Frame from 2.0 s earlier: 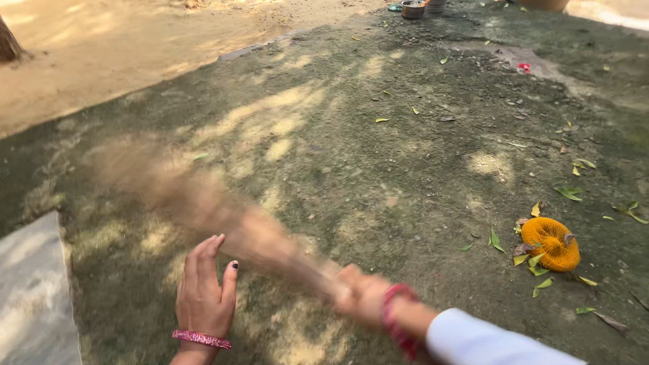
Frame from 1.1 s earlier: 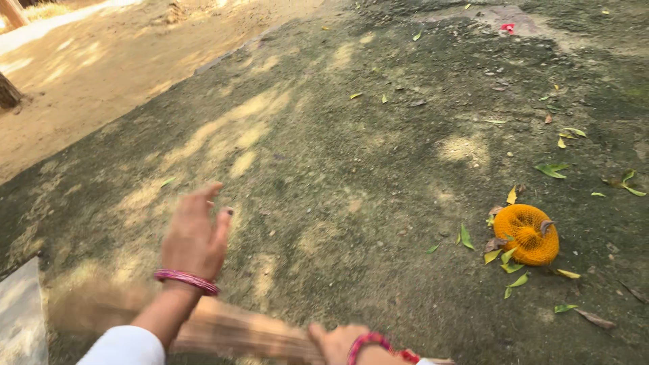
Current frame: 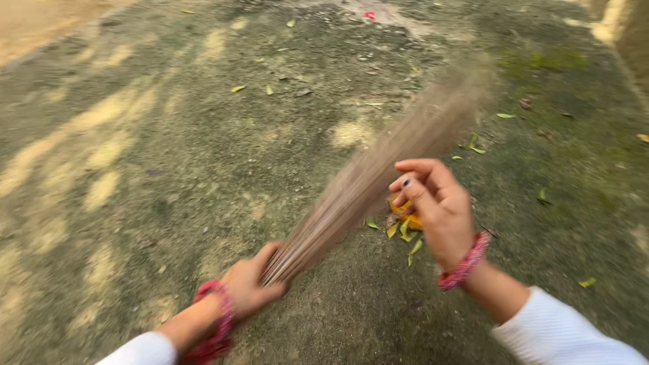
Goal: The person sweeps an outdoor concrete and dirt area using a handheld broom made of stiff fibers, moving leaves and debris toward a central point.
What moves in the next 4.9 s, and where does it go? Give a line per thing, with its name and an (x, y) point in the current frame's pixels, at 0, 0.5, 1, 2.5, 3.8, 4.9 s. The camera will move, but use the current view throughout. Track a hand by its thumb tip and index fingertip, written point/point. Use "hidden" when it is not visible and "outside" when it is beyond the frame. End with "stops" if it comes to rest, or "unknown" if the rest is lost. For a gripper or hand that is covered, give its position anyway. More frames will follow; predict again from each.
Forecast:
stiff straw hand broom: (340, 208) (304, 226) (326, 156) (271, 137) (451, 306) (499, 180)
orange mesh scrubber: (406, 211) (437, 187) (354, 28) stops
left hand: (282, 287)/(282, 247) (231, 243)/(244, 224) (298, 199)/(290, 178) (230, 192)/(231, 167) (402, 287)/(433, 270) (460, 193)/(461, 171)
right hand: (407, 183)/(399, 172) (423, 235)/(416, 218) (486, 154)/(486, 139) (481, 151)/(477, 138) (491, 132)/(482, 121) (583, 168)/(575, 156)

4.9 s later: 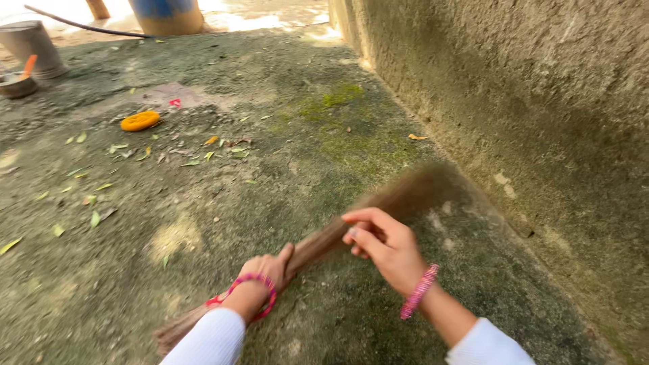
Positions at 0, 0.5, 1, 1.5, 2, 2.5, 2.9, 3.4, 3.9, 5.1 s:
stiff straw hand broom: (324, 241) (308, 229) (261, 220) (143, 194) (186, 236) (256, 208) (325, 178) (221, 118) (214, 264) (247, 158)
left hand: (292, 272)/(289, 246) (274, 259)/(268, 242) (215, 261)/(221, 229) (111, 234)/(108, 216) (131, 282)/(135, 255) (216, 230)/(230, 207) (278, 204)/(279, 199) (234, 137)/(244, 153) outside (8, 210)/outside
right hand: (354, 234)/(345, 223) (381, 237)/(376, 231) (306, 192)/(307, 185) (267, 171)/(271, 163) (226, 181)/(226, 176) (256, 137)/(247, 135) (247, 138)/(238, 136) (230, 162)/(242, 144) (287, 246)/(273, 234) (271, 198)/(278, 166)

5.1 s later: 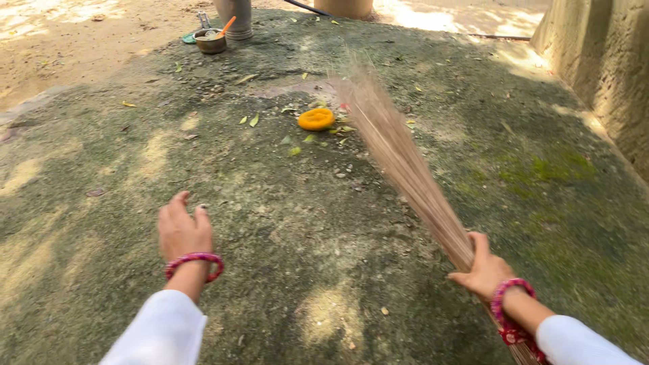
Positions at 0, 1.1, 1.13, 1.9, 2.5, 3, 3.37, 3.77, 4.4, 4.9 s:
stiff straw hand broom: (431, 208) (265, 314) (273, 283) (302, 207) (320, 160) (224, 243) (269, 170) (159, 166) outside (175, 183)
left hand: (201, 208)/(184, 193) (104, 245)/(80, 229) (98, 248)/(74, 231) (35, 189)/(2, 162) (31, 211)/outside (94, 171)/(66, 156) (96, 161)/(67, 154) (159, 107)/(140, 82) (77, 180)/(54, 160) outside
right hand: (452, 275)/(471, 235) (354, 317)/(344, 291) (356, 299)/(352, 274) (254, 307)/(245, 305) (323, 187)/(334, 192) (305, 253)/(299, 229) (297, 196)/(308, 181) (240, 199)/(252, 178) (128, 333)/(140, 309) (177, 224)/(200, 223)

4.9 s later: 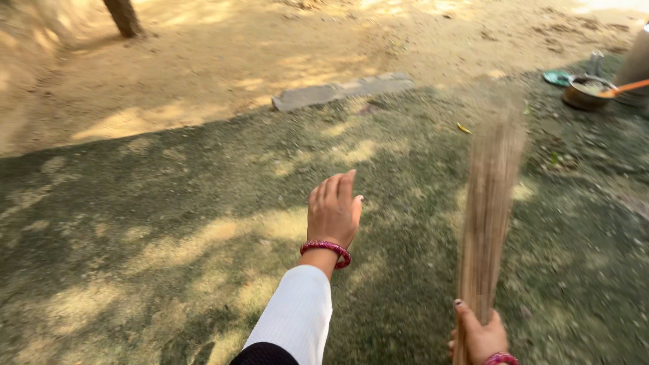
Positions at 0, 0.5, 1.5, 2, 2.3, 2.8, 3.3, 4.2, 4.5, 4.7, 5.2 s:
stiff straw hand broom: (482, 253) (367, 214) (551, 212) (600, 282) (625, 277) outside outside outside outside outside (571, 201)
left hand: (360, 197)/(351, 170) (331, 150)/(322, 123) (482, 135)/(464, 116) (531, 163)/(517, 146) (584, 153)/(574, 134) outside outside (581, 143)/(590, 121) (618, 136)/(627, 113) (629, 135)/(638, 110) outside
right hand: (458, 301)/(472, 310) (382, 245)/(386, 245) (528, 229)/(537, 239) (599, 319)/(600, 327) (643, 341)/outside outside outside outside outside outside (580, 220)/(588, 218)

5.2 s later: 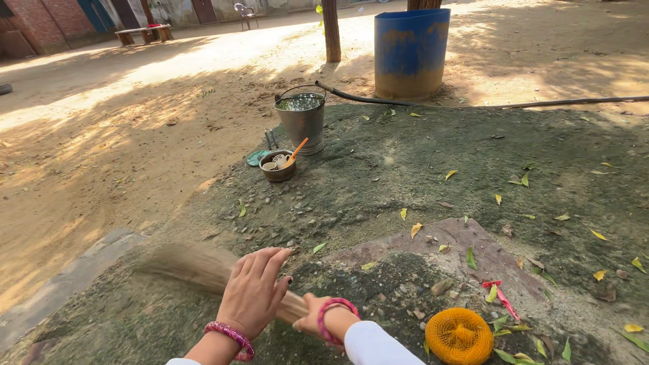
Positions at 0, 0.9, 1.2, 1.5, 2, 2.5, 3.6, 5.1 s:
stiff straw hand broom: (284, 304) (475, 308) (501, 313) (494, 264) (327, 257) (288, 259) (564, 251) (434, 197)
left hand: (287, 280)/(286, 249) (306, 218)/(295, 205) (299, 215)/(290, 201) (305, 205)/(295, 191) (384, 192)/(378, 174) (375, 195)/(371, 177) (405, 205)/(408, 196) (451, 216)/(436, 205)
right hand: (298, 325)/(310, 303) (525, 351)/(529, 335) outside/(571, 323) (534, 320)/(539, 284) (358, 296)/(370, 286) (345, 318)/(355, 303) (571, 336)/(612, 315) (466, 248)/(464, 244)

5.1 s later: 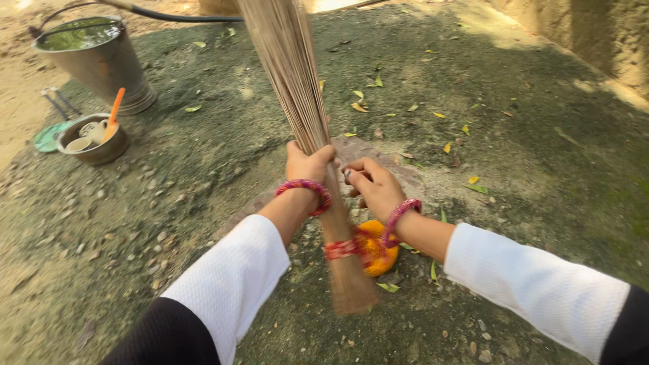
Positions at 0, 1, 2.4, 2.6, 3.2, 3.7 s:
stiff straw hand broom: (309, 132) (77, 286) (16, 307) (4, 306) outside outside
left hand: (332, 147)/(313, 140) (25, 349)/(32, 297) outside outside outside outside
right hand: (354, 176)/(350, 172) (309, 197)/(303, 187) (322, 182)/(315, 173) (321, 181)/(315, 172) (306, 175)/(299, 166) (306, 173)/(300, 163)

